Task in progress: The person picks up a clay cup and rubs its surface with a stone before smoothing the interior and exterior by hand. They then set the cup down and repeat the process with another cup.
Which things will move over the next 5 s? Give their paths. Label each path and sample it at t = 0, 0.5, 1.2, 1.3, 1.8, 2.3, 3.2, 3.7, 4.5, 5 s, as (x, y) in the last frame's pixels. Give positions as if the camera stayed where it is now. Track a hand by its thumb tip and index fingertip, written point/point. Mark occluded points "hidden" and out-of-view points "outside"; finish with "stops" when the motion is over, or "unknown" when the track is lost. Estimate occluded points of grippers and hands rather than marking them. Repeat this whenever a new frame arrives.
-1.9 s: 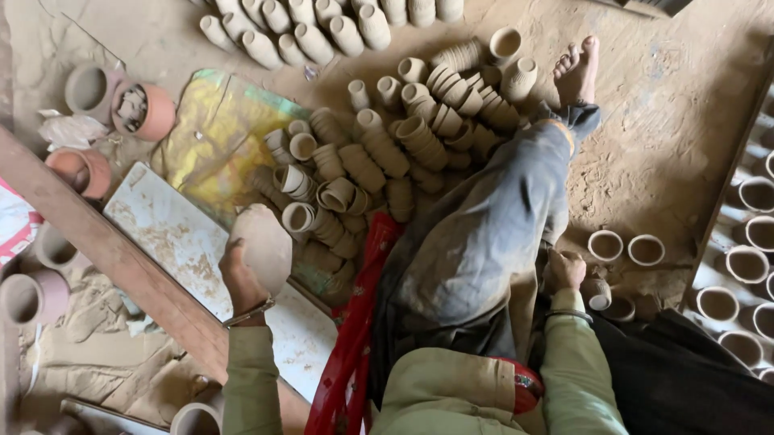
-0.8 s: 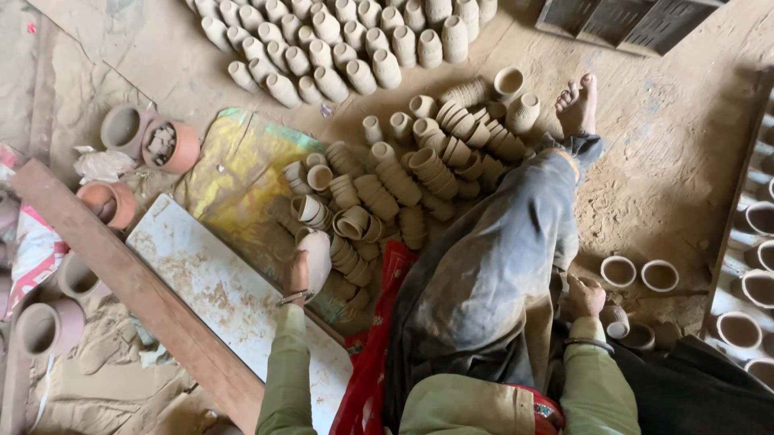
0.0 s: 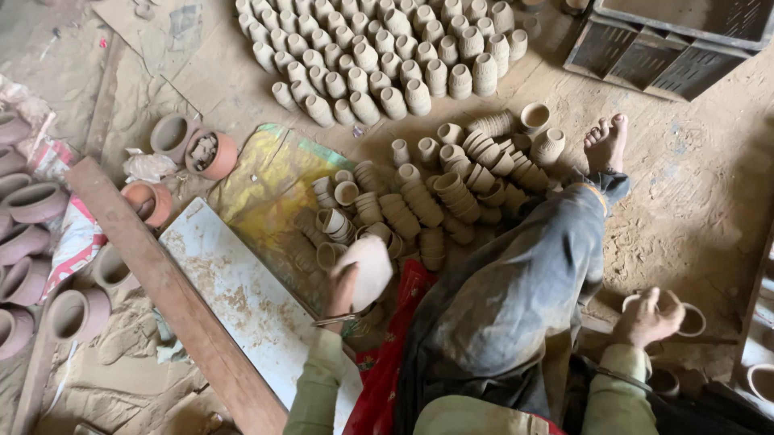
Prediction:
flat stone slab: (366, 271) (625, 277) (689, 278) (685, 276) (691, 272) (686, 279) (694, 308) (623, 323) (651, 322) (621, 355)
stack of nested clay cups: (329, 256) (329, 256) (323, 269) (325, 268) (338, 250) (337, 252) (353, 249) stops
left hand: (355, 264)/(358, 259) (533, 271)/(542, 241) (341, 270)/(299, 273) (345, 272)/(301, 272) (343, 267)/(318, 242) (346, 267)/(318, 232) (557, 251)/(563, 207) (555, 229)/(556, 220) (516, 202)/(516, 189) (520, 226)/(529, 211)
right hand: (652, 289)/(659, 289) (643, 299)/(648, 291) (719, 288)/(745, 282) (716, 285)/(743, 278) (723, 282)/(748, 277) (734, 291)/(715, 260) (733, 322)/(726, 294) (636, 270)/(642, 257) (661, 271)/(661, 257) (605, 307)/(600, 271)

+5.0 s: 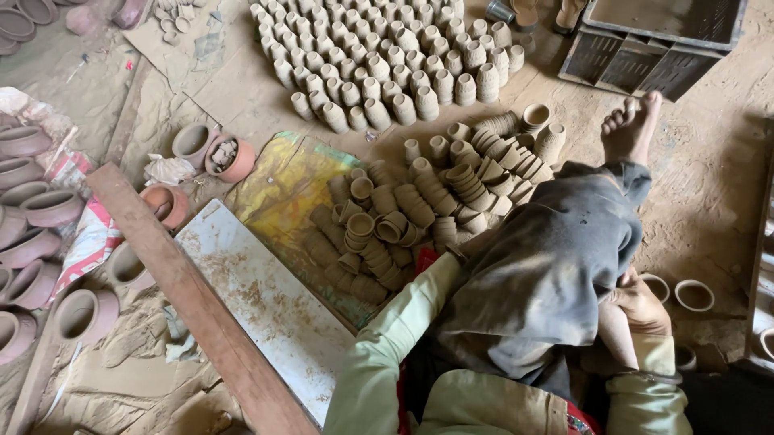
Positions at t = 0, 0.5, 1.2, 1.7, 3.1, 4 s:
flat stone slab: (614, 332) (643, 345) (744, 367) (684, 209) (659, 226) (628, 256)
left hand: (515, 213)/(524, 199) (508, 169)/(517, 151) (746, 399)/(721, 377) (687, 216)/(690, 198) (656, 211)/(657, 211) (634, 244)/(639, 250)
right hand: (597, 287)/(593, 254) (627, 303)/(623, 283) outside (689, 344)/(698, 349) (541, 348)/(543, 348) (665, 305)/(652, 293)

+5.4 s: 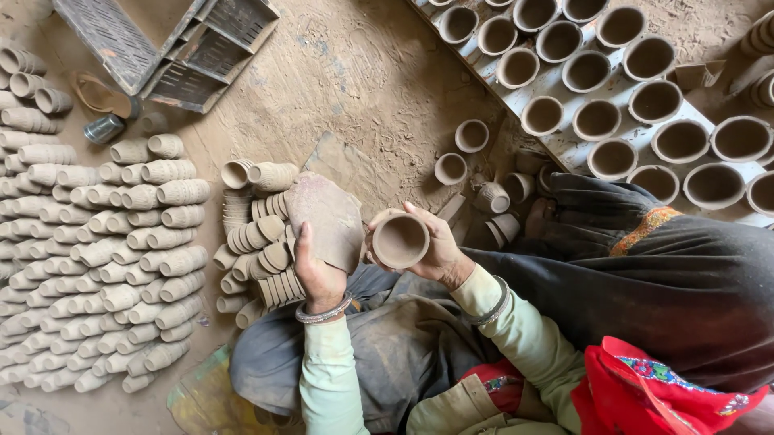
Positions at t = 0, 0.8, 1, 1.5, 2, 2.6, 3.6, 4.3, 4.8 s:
flat stone slab: (327, 221) (330, 220) (328, 220) (358, 249) (382, 274) (386, 293) (388, 273) (381, 272) (376, 290)
small clay cup: (400, 240) (413, 216) (410, 223) (391, 233) hidden hidden hidden hidden hidden
left hand: (301, 227)/(313, 199) (307, 224)/(318, 198) (305, 223)/(315, 197) (363, 266)/(329, 222) (441, 295)/(450, 271) (426, 312)/(426, 276) (412, 276)/(413, 237) (407, 270)/(400, 231) (430, 297)/(426, 257)
right hand: (408, 200)/(371, 228) (422, 180)/(388, 213) (428, 179)/(387, 214) (403, 198)/(374, 217) (400, 234)/(392, 243) (400, 255)/(393, 264) (391, 266)/(382, 256) (389, 267)/(390, 262) (391, 266)/(382, 249)

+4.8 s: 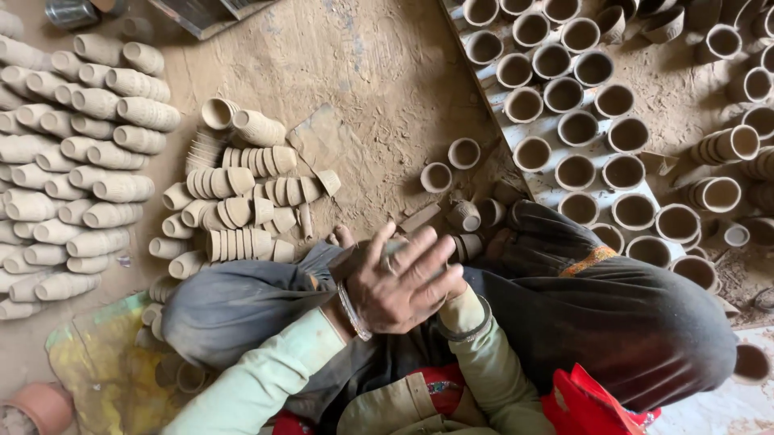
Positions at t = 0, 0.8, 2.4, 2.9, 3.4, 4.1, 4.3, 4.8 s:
flat stone slab: (381, 266) (377, 265) hidden hidden (354, 194) (401, 261) (400, 275) (368, 233)
small clay cup: hidden hidden hidden hidden (410, 211) (429, 229) (436, 228) (431, 217)
left hand: (432, 284)/(440, 243) (395, 222)/(392, 189) unknown
right hand: (384, 251)/(377, 232) (386, 247)/(379, 241) (348, 269)/(349, 249) unknown

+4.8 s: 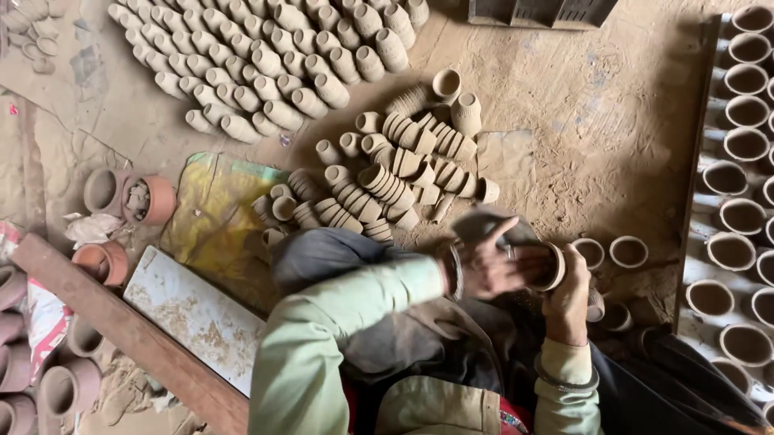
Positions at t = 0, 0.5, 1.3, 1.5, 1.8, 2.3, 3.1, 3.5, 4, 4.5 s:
flat stone slab: (490, 238) (486, 260) (507, 272) (521, 295) (508, 285) (493, 224) (531, 285) (549, 291) (589, 223) (589, 284)
small clay cup: (547, 267) (546, 263) (544, 273) (565, 269) (547, 260) (535, 273) (558, 281) (578, 276) (613, 295) (600, 298)
left hand: (532, 293)/(541, 291) (534, 281)/(538, 267) (539, 303)/(553, 290) (548, 294)/(556, 277) (545, 287)/(551, 262) (519, 291)/(542, 284) (540, 285)/(559, 266) (553, 311)/(568, 283) (586, 233)/(609, 192) (613, 364)/(672, 360)
right hand: (570, 250)/(545, 247) (576, 247)/(548, 237) (569, 253)/(547, 251) (582, 258)/(563, 246) (561, 247)/(549, 239) (561, 249)/(532, 256) (581, 257)/(551, 256) (602, 261)/(573, 255) (648, 279)/(606, 266) (602, 300)/(573, 292)

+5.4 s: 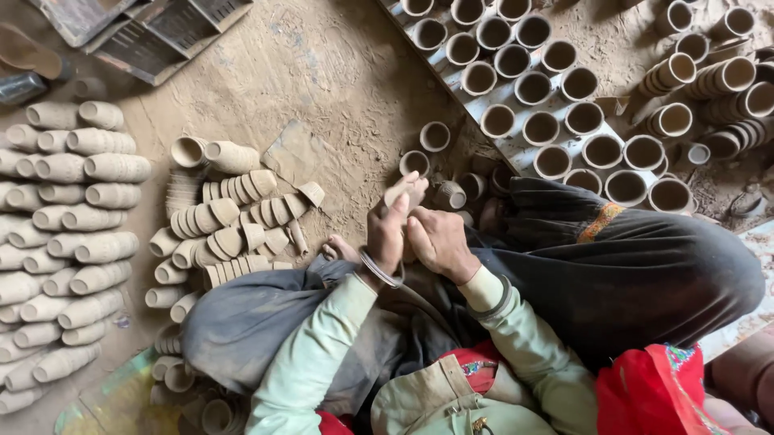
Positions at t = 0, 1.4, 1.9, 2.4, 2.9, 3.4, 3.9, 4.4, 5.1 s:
flat stone slab: (404, 208) (408, 212) (376, 201) (380, 195) (331, 167) (363, 180) (332, 192) (333, 199) (328, 200)
small clay cup: (418, 237) (404, 248) (445, 217) (439, 166) (470, 159) (420, 190) (428, 225) (435, 218) (415, 190)
left hand: (408, 200)/(414, 172) (391, 186)/(414, 179) (345, 161)/(370, 140) (343, 166)/(359, 142) (342, 175)/(345, 148) (336, 184)/(357, 147) (300, 195)/(316, 166) (302, 204)/(312, 184) (310, 201)/(315, 180)
right hand: (410, 224)/(411, 225) (412, 230)/(401, 228) (452, 181)/(412, 211) (443, 181)/(447, 148) (438, 171)/(438, 153) (427, 208)/(421, 175) (441, 187)/(398, 204) (439, 178)/(405, 196) (445, 180)/(405, 160)

